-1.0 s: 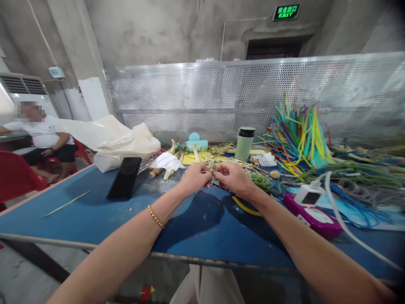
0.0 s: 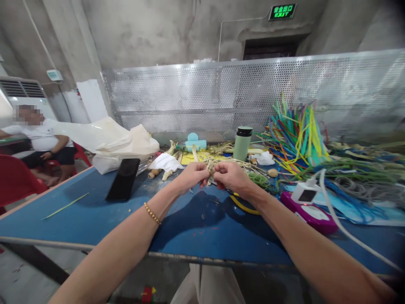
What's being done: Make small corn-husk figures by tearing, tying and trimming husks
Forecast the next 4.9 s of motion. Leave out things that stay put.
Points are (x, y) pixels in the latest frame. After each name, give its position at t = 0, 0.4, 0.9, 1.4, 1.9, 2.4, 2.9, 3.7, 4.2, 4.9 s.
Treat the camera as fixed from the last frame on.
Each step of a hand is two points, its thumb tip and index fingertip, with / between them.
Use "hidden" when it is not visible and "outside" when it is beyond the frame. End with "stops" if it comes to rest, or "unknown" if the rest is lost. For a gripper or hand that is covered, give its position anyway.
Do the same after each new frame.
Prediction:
left hand: (208, 177)/(207, 178) (208, 176)/(208, 178) (210, 162)/(201, 172) (213, 163)/(206, 173) (210, 165)/(209, 167) (213, 168)/(212, 166) (211, 173)/(211, 169) (212, 171)/(208, 172) (209, 171)/(207, 174) (208, 174)/(204, 176)
right hand: (215, 179)/(215, 178) (213, 173)/(218, 176) (210, 178)/(213, 182) (212, 175)/(214, 180) (213, 172)/(212, 177) (210, 172)/(211, 176) (213, 175)/(213, 178) (211, 171)/(212, 174) (211, 167)/(214, 175) (214, 175)/(213, 176)

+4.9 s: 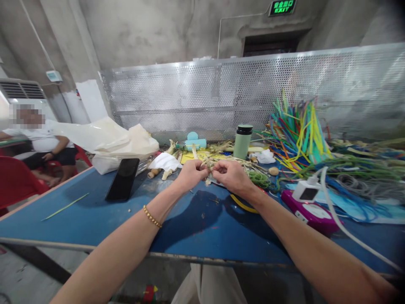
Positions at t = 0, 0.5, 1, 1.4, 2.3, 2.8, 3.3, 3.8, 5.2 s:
small corn-husk figure: (209, 169) (209, 169) (210, 167) (209, 168) (209, 164) (206, 167) (196, 151) (195, 151) (190, 152)
scissors with yellow and red handles: (239, 200) (239, 200) (239, 200) (239, 200) (239, 200) (239, 200) (239, 200) (239, 200) (237, 191)
left hand: (208, 173)/(204, 175) (208, 176)/(205, 178) (210, 171)/(209, 173) (210, 169)/(207, 172) (208, 155)/(208, 168) (214, 165)/(214, 166) (201, 153)/(201, 154) (202, 154)/(202, 155) (197, 156)/(195, 156)
right hand: (214, 174)/(213, 175) (213, 177)/(214, 179) (214, 171)/(216, 175) (208, 169)/(213, 177) (211, 163)/(218, 173) (206, 167)/(206, 177) (202, 179)/(202, 182) (203, 180)/(209, 190) (248, 199)/(235, 188)

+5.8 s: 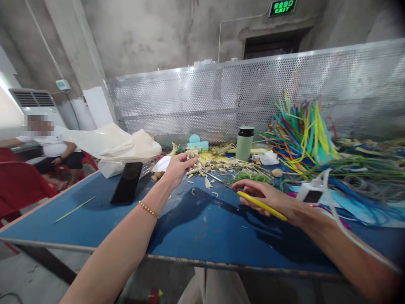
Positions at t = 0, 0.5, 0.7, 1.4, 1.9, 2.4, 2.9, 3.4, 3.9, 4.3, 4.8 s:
small corn-husk figure: (192, 155) (193, 155) (193, 155) (197, 158) (194, 156) (195, 158) (193, 155) (195, 159) (198, 161) (197, 159) (190, 155)
scissors with yellow and red handles: (247, 194) (248, 196) (247, 195) (246, 195) (245, 197) (244, 195) (247, 196) (248, 195) (246, 196) (245, 196) (214, 211)
left hand: (199, 160)/(198, 159) (201, 160)/(199, 161) (201, 161)/(200, 161) (204, 163)/(204, 163) (201, 161)/(199, 163) (204, 163)/(203, 164) (201, 160)/(198, 161) (203, 164)/(202, 164) (205, 168)/(204, 168) (203, 165)/(200, 168) (197, 160)/(193, 163)
right hand: (237, 199)/(233, 191) (236, 199)/(233, 192) (237, 199)/(234, 192) (236, 199)/(233, 191) (237, 201)/(235, 192) (237, 200)/(235, 191) (239, 199)/(236, 190) (241, 198)/(239, 190) (241, 199)/(240, 190) (241, 199)/(240, 190) (215, 212)/(216, 207)

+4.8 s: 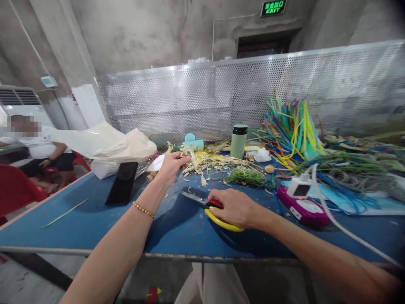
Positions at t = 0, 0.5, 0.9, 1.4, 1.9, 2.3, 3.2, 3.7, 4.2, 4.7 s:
small corn-husk figure: (185, 153) (189, 156) (187, 154) (183, 154) (197, 163) (205, 167) stops
scissors with yellow and red handles: (211, 207) (234, 182) (236, 179) (232, 181) (239, 192) stops
left hand: (193, 158)/(189, 161) (197, 160)/(191, 165) (196, 159)/(190, 164) (192, 158)/(186, 162) (205, 168)/(202, 165) (211, 173)/(207, 167) (210, 161)/(207, 167) (208, 167)/(207, 169) stops
right hand: (211, 208)/(212, 204) (230, 180)/(236, 179) (234, 179)/(240, 180) (227, 179)/(231, 183) (220, 167)/(221, 169) (210, 170)/(212, 174) (211, 163)/(212, 166) (214, 159)/(214, 162) (212, 161)/(212, 164) (212, 162)/(212, 165)

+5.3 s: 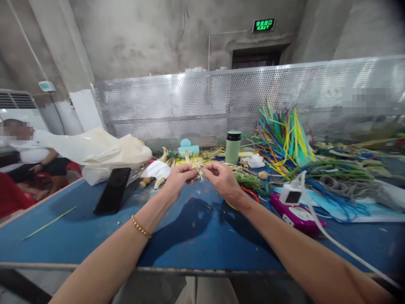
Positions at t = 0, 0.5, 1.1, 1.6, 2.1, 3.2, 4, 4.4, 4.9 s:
small corn-husk figure: (200, 171) (200, 173) (197, 173) (194, 172) (191, 173) (200, 178) stops
right hand: (202, 170)/(203, 173) (207, 161)/(208, 171) (199, 176)/(198, 180) (199, 182)/(200, 182) (203, 173)/(205, 176) (205, 175)/(208, 180) (202, 176)/(208, 184) (201, 181)/(208, 185) (200, 177)/(205, 181)

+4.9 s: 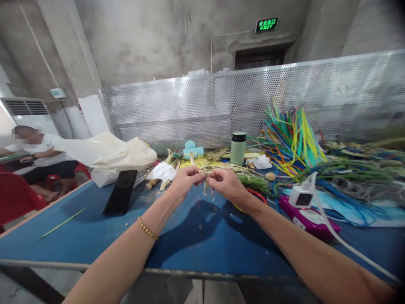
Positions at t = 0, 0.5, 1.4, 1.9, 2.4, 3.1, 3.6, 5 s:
small corn-husk figure: (206, 179) (206, 177) (207, 180) (207, 181) (206, 181) (210, 182) (209, 182) (193, 177)
left hand: (208, 174)/(204, 176) (207, 171)/(202, 174) (208, 175)/(205, 178) (210, 176)/(205, 182) (212, 179)/(207, 181) (214, 182)/(212, 182) (212, 182)/(208, 187) (193, 178)/(192, 178)
right hand: (207, 179)/(211, 183) (206, 173)/(209, 178) (208, 173)/(208, 173) (211, 174)/(209, 175) (211, 173)/(212, 179) (212, 170)/(213, 174) (213, 168)/(214, 173) (228, 162)/(226, 162)

